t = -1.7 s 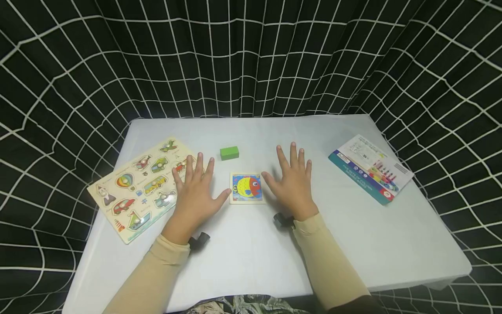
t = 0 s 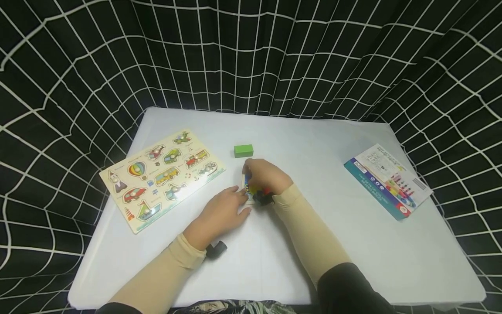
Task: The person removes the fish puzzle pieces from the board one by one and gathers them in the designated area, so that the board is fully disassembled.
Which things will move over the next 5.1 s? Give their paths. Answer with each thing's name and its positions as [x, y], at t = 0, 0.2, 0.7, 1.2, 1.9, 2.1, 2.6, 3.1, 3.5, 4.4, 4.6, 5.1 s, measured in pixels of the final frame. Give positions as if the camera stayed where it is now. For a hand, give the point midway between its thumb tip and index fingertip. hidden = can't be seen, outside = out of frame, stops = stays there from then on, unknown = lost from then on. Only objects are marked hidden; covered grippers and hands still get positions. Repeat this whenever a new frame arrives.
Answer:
blue corner puzzle piece: [248, 179] [249, 179] [248, 178] [249, 178] [250, 179] [250, 178] [251, 181] [287, 173] [289, 175] stops
right hand: [254, 180] [255, 178] [252, 178] [254, 178] [255, 180] [254, 178] [256, 179] [293, 168] [295, 174] [263, 178] [260, 180] [259, 179]

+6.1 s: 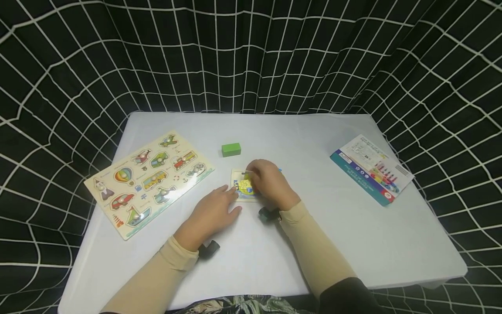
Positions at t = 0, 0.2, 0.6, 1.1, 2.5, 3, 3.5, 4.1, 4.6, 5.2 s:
blue, yellow and red edge puzzle piece: [248, 175] [252, 174] [287, 171] [288, 172] [292, 174] stops
blue and red corner puzzle piece with fish eye: [258, 178] [258, 178] [258, 178] [258, 178] [258, 176] [260, 176] [306, 173] stops
right hand: [254, 174] [258, 171] [294, 167] [297, 171] [263, 174] [266, 175] [312, 171] [311, 171] [246, 181] [244, 183]

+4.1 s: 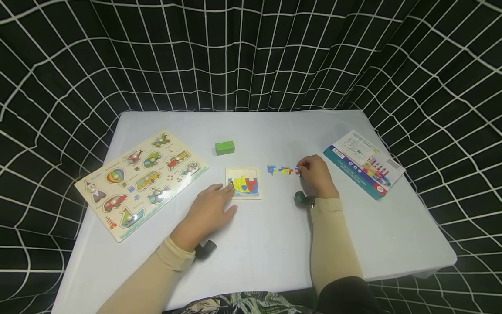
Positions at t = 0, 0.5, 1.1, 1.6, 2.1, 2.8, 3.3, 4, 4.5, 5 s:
blue and yellow puzzle piece with fish tail: [234, 182] [232, 182] [232, 182] [233, 183] [273, 181] [273, 182] hidden hidden hidden [274, 182]
yellow puzzle piece with fish body: [243, 182] [243, 182] [243, 182] [243, 182] [243, 182] [243, 182] [243, 182] [243, 181] [245, 183] [276, 174]
right hand: [305, 168] [240, 179] [238, 182] [237, 183] [279, 177] [282, 182] [251, 181] [250, 180] [251, 186] [281, 170]

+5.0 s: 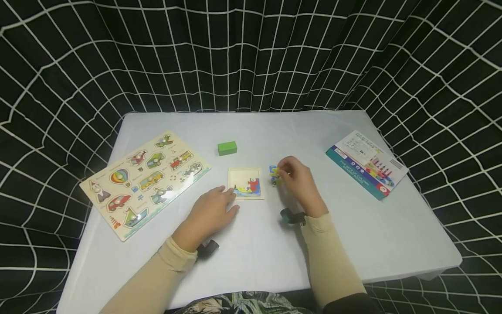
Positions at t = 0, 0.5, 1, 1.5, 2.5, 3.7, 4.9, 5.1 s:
yellow puzzle piece with fish body: [278, 174] [291, 182] stops
red puzzle piece with fish mouth: [254, 183] [254, 183] [254, 183] [254, 184] [256, 184] [304, 180] stops
right hand: [283, 170] [297, 178] [297, 179] [256, 184] [260, 186] [311, 181] [242, 190] [243, 189]

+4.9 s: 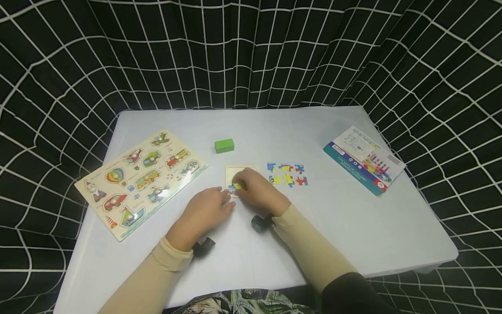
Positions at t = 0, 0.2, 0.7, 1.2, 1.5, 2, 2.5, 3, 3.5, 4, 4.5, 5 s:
light blue corner puzzle piece: [233, 188] [233, 188] [233, 190] [254, 179] [274, 194] [273, 195] hidden hidden hidden [274, 194] stops
light blue and yellow edge puzzle piece: [243, 189] [243, 189] [243, 189] [243, 189] [243, 189] [243, 189] [242, 188] [240, 189] [263, 179] [290, 192] hidden hidden
right hand: [240, 187] [241, 187] [241, 190] [262, 177] [282, 190] [282, 191] [246, 190] [247, 193] [269, 178] [297, 193] [280, 188] [257, 192]

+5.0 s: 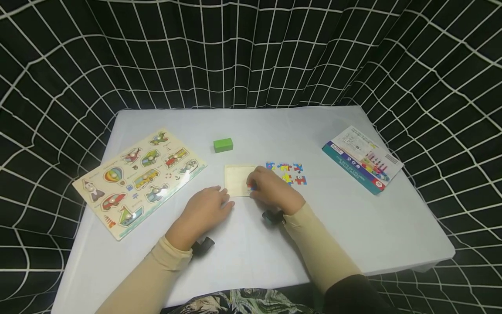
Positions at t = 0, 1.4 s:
light blue and red corner puzzle piece: [253, 187] [312, 191]
right hand: [256, 191] [317, 186]

